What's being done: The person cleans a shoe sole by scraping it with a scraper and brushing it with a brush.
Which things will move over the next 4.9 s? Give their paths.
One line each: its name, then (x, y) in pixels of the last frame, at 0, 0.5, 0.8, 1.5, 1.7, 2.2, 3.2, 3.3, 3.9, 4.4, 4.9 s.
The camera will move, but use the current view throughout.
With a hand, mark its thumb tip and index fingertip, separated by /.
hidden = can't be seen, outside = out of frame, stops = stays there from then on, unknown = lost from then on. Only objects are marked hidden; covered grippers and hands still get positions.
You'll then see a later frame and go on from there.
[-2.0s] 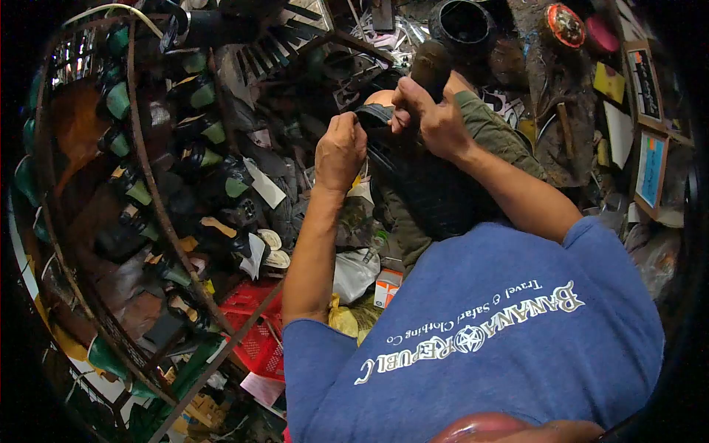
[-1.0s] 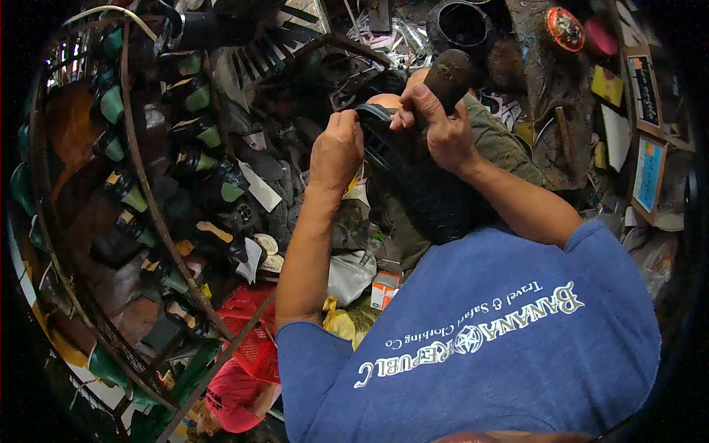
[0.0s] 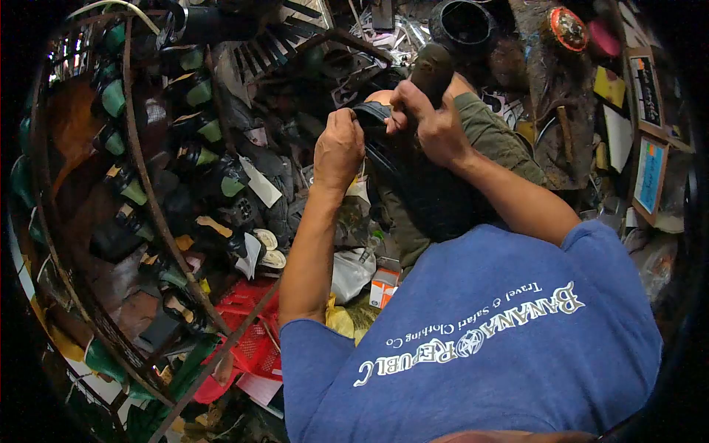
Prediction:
wide-bladed scraper with brown handle: (422, 96) (446, 122) (488, 100) (556, 69) (566, 73) (572, 75) (587, 82) (585, 82) (595, 74) (617, 74) (593, 60)
black rubber shoe sole: (413, 174) (402, 175) (410, 184) (303, 230) (347, 202) (381, 154) (390, 118) (387, 110) (407, 134) (414, 137) (414, 137)
left hand: (355, 120)/(352, 113) (322, 114)/(325, 116) (373, 113)/(349, 106) (286, 249)/(277, 253) (322, 232)/(328, 242) (354, 181)/(357, 199) (383, 123)/(364, 130) (374, 119)/(347, 125) (364, 138)/(357, 140) (412, 216)/(413, 226) (411, 217)/(409, 220)
right hand: (402, 83)/(390, 103) (453, 98)/(429, 100) (459, 70)/(460, 60) (535, 64)/(548, 52) (546, 68)/(555, 60) (550, 65)/(558, 71) (564, 71)/(569, 75) (563, 70)/(566, 75) (572, 67)/(574, 68) (594, 70)/(598, 76) (567, 55)/(575, 60)

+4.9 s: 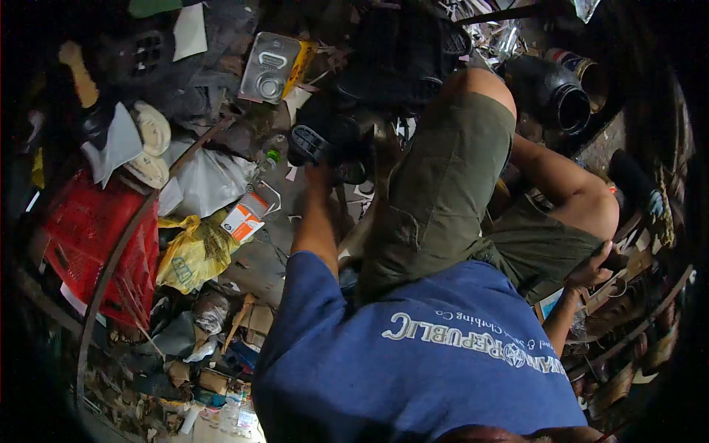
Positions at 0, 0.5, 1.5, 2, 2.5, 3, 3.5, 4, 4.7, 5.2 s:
wide-bladed scraper with brown handle: (613, 261) (643, 219) (673, 152) (674, 145) (661, 110) (679, 197) (612, 231) (603, 238) (618, 274) (588, 208)
black rubber shoe sole: (329, 133) (295, 137) (540, 258) (523, 238) (576, 217) (527, 200) (482, 177) (483, 178) (492, 186) (518, 222)
left hand: (324, 159)/(316, 157) (285, 155)/(288, 141) (549, 245)/(554, 214) (539, 238)/(539, 209) (594, 202)/(604, 143) (552, 167)/(555, 103) (530, 94)/(516, 89) (532, 92)/(522, 92) (556, 111)/(544, 110) (562, 189)/(550, 146)
right hand: (608, 242)/(604, 240) (592, 212)/(595, 212) (679, 147)/(678, 151) (681, 151)/(676, 145) (668, 122)/(670, 114) unknown

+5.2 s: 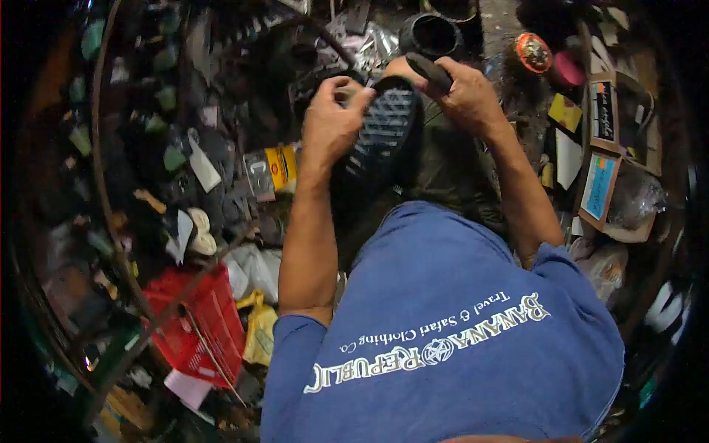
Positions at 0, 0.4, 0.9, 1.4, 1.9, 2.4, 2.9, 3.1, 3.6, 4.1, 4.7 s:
wide-bladed scraper with brown handle: (430, 73) (405, 77) (420, 104) (420, 101) (424, 103) (513, 85) (473, 77) (487, 74) (493, 75) (509, 72) (523, 80)
black rubber shoe sole: (374, 142) (365, 153) (363, 156) (353, 141) (351, 136) (371, 127) (272, 124) (301, 144) (327, 110) (335, 139) (335, 139)
left hand: (366, 94)/(343, 87) (335, 205)/(326, 200) (317, 200)/(318, 197) (286, 180)/(297, 169) (289, 184)/(291, 166) (291, 95)/(293, 85) (252, 182)/(255, 170) (296, 183)/(298, 179) (324, 118)/(337, 113) (344, 190)/(342, 191) (350, 185)/(340, 180)
right hand: (421, 81)/(436, 71) (413, 89)/(416, 73) (442, 107)/(413, 79) (440, 105)/(406, 78) (439, 105)/(411, 81) (484, 92)/(482, 65) (472, 79)/(469, 55) (479, 76)/(478, 53) (481, 72)/(484, 54) (489, 65)/(497, 57) (509, 71)/(515, 63)

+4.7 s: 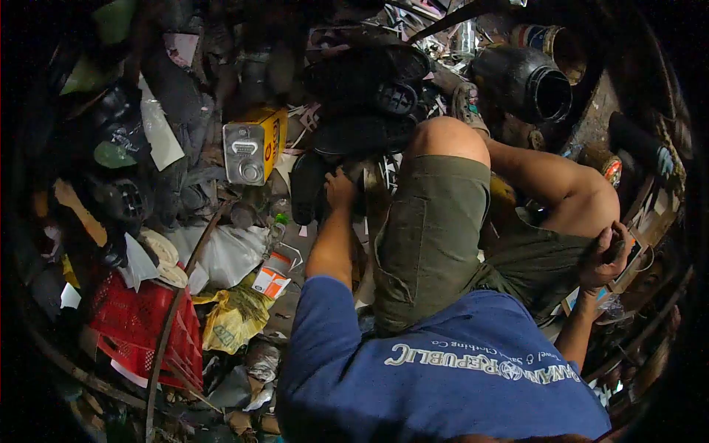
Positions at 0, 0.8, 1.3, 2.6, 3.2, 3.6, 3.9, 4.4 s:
wide-bladed scraper with brown handle: (612, 246) (613, 246) (615, 249) (611, 245) (604, 253) (619, 281) (594, 241) (579, 232)
black rubber shoe sole: hidden hidden (336, 196) (338, 191) (305, 263) (471, 237) (465, 231) (474, 255)
left hand: (351, 181)/(339, 169) (394, 114)/(404, 124) (348, 179)/(341, 170) (343, 209)/(338, 198) (200, 298)/(185, 250) (503, 161)/(485, 133) (498, 151)/(478, 134) (497, 179)/(499, 160)
right hand: (609, 230)/(614, 222) (610, 228)/(614, 221) (610, 232)/(616, 225) (607, 225)/(617, 218) (596, 248)/(613, 235) (636, 277)/(624, 268) (617, 234)/(595, 224) (600, 227)/(580, 204)

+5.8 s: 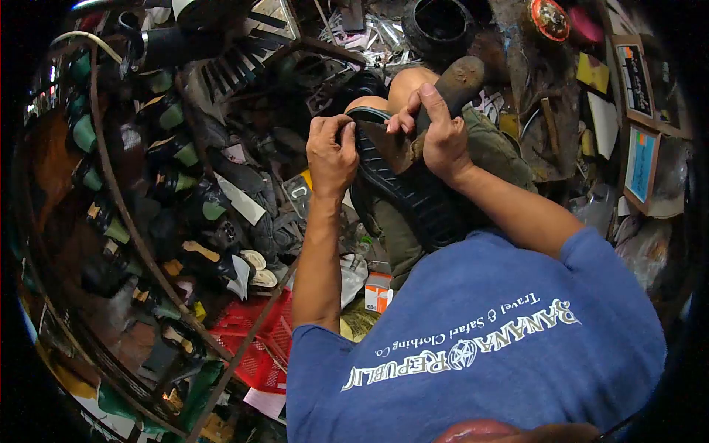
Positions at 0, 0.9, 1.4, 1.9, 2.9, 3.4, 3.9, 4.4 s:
wide-bladed scraper with brown handle: (430, 114) (434, 114) (426, 107) (425, 109) (432, 110) (514, 117) (580, 93) (474, 67)
black rubber shoe sole: (408, 184) (407, 185) (408, 181) (407, 187) (398, 174) (401, 183) (400, 184) (398, 160)
left hand: (350, 123)/(349, 119) (350, 125)/(348, 120) (349, 125)/(348, 120) (349, 130)/(348, 126) (319, 130)/(320, 125) (395, 195)/(369, 178) (369, 190)/(359, 161) (352, 211)/(349, 198)
right hand: (420, 102)/(411, 108) (436, 95)/(415, 116) (411, 95)/(401, 97) (423, 80)/(407, 104) (445, 82)/(421, 98) (558, 79)/(525, 91) (546, 82)/(539, 83) (461, 78)/(472, 74)

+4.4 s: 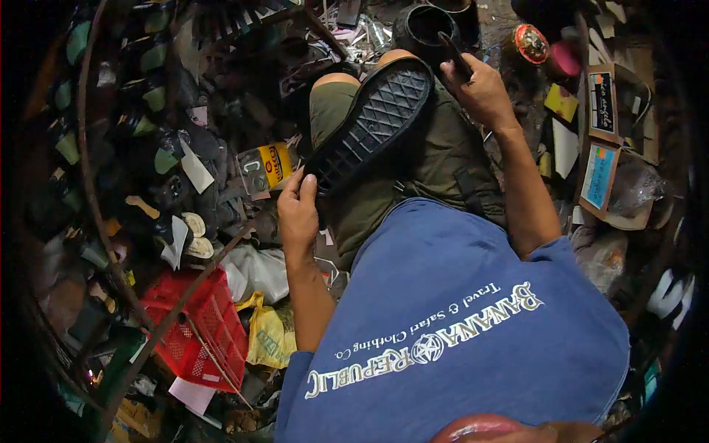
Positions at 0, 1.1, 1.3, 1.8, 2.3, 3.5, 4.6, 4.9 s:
wide-bladed scraper with brown handle: (455, 59) (522, 81) (481, 74) (384, 64) (386, 68) (381, 88) (385, 91) (387, 84)
black rubber shoe sole: (367, 127) (342, 144) (361, 142) (352, 141) (357, 137) stops
left hand: (309, 174)/(307, 166) (274, 81)/(282, 75) (307, 68)/(318, 68) (305, 66)/(319, 70) (307, 65)/(322, 69) (308, 89)/(319, 77) (308, 98)/(307, 86) (310, 95)/(309, 85)
right hand: (442, 63)/(451, 66) (517, 62)/(501, 63) (488, 44)/(456, 55) (381, 48)/(369, 56) (388, 42)/(374, 59) (378, 79)/(379, 58) (396, 67)/(371, 82) (392, 64)/(368, 76)

